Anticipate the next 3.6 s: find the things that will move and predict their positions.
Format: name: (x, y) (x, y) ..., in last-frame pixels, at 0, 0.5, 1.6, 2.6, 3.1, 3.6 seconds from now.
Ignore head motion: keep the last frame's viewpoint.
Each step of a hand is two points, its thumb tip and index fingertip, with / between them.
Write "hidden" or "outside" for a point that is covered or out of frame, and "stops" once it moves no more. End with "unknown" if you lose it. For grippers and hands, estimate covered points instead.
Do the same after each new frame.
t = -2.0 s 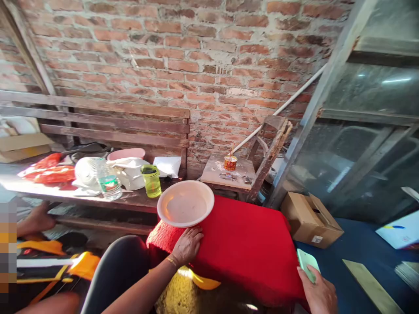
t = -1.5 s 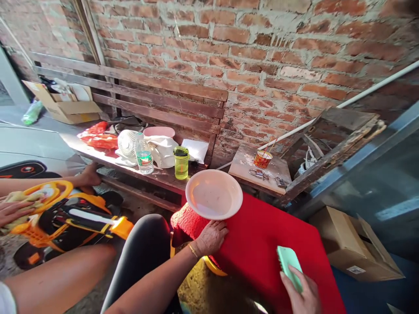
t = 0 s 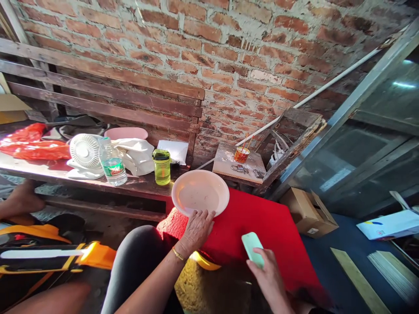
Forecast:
mint green scrub brush: (253, 249) (290, 261) (216, 237) (259, 231) (278, 238) hidden
left hand: (210, 221)/(214, 213) (208, 220)/(212, 214) (207, 211)/(208, 211) (221, 231)/(227, 227) (220, 238)/(227, 238) (214, 232)/(217, 228)
right hand: (253, 260)/(252, 253) (284, 263)/(287, 260) (215, 245)/(215, 236) (256, 237)/(258, 233) (276, 242)/(280, 236) unknown

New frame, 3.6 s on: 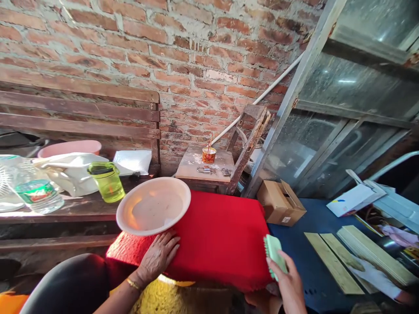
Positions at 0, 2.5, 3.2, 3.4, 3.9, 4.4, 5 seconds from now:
mint green scrub brush: hidden hidden (260, 216) (236, 226) (273, 233) (207, 204) (203, 198)

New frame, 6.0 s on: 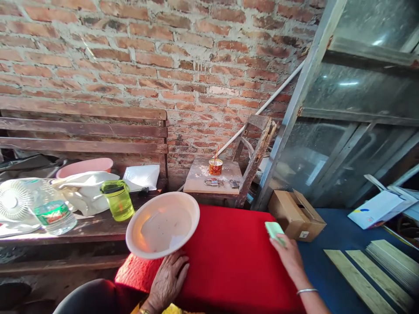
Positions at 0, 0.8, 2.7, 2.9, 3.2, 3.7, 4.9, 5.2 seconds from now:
mint green scrub brush: (275, 233) (294, 258) hidden hidden (184, 281) (178, 276) (213, 257) (245, 247)
left hand: (187, 264)/(188, 259) (185, 263)/(188, 259) (193, 262)/(190, 265) (178, 265)/(182, 260) (133, 242)/(141, 237) (136, 241)/(144, 236) (170, 263)/(177, 259) (176, 267)/(184, 263)
right hand: (272, 238)/(274, 238) (291, 263)/(291, 261) unknown

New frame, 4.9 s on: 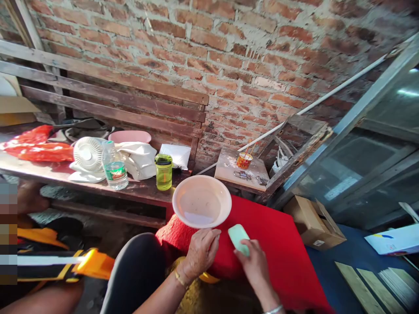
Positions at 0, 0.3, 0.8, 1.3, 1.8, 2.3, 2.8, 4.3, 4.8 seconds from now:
mint green scrub brush: (240, 240) (267, 239) (230, 234) (264, 244) (281, 240) (254, 250) (239, 265) hidden (246, 234)
left hand: (216, 235)/(222, 234) (218, 240)/(225, 238) (217, 238)/(224, 237) (205, 224)/(211, 221) (204, 227)/(211, 223) (215, 238)/(224, 236) (214, 243)/(220, 241) (225, 244)/(223, 239) (225, 245)/(223, 241)
right hand: (239, 248)/(241, 244) (263, 245)/(266, 244) (232, 241)/(232, 238) (264, 251)/(265, 249) (273, 240)/(276, 243) (253, 261)/(254, 257) (246, 278)/(244, 269) unknown

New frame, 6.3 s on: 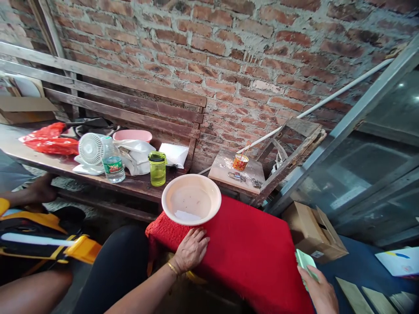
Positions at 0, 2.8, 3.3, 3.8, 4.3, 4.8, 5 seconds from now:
mint green scrub brush: (306, 265) (227, 206) (225, 201) (304, 241) (222, 214) (315, 255) (278, 234)
left hand: (205, 244)/(210, 239) (199, 226)/(203, 224) (197, 227)/(202, 223) (199, 228)/(207, 221) (208, 255)/(214, 241) (203, 248)/(209, 238) (202, 246)/(207, 237)
right hand: (303, 264)/(300, 265) (224, 211)/(226, 207) (222, 208)/(223, 204) (298, 237)/(303, 240) (219, 222)/(222, 216) (312, 252)/(313, 256) (274, 238)/(276, 235)

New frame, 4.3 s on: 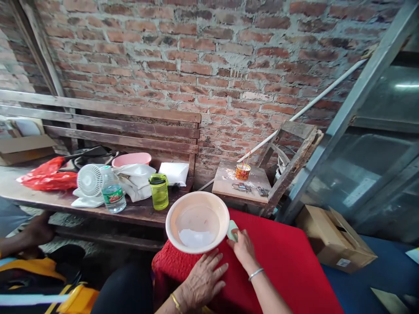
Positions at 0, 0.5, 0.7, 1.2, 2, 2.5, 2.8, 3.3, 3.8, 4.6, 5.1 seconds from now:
mint green scrub brush: (232, 231) (342, 266) (296, 246) (300, 259) (281, 234) (252, 236) (259, 243) (240, 238) (242, 249) (245, 267) (319, 295)
left hand: (224, 283)/(228, 265) (217, 275)/(221, 261) (215, 273)/(219, 261) (214, 269)/(218, 259) (212, 270)/(218, 261) (215, 271)/(220, 261) (217, 271)/(221, 261) (220, 274)/(222, 262) (225, 277)/(223, 271) outside outside
right hand: (230, 241)/(232, 233) (338, 263)/(340, 268) (293, 252)/(294, 248) (302, 270)/(300, 262) (282, 242)/(281, 237) (251, 245)/(251, 240) (259, 254)/(260, 249) (240, 247)/(242, 241) unknown

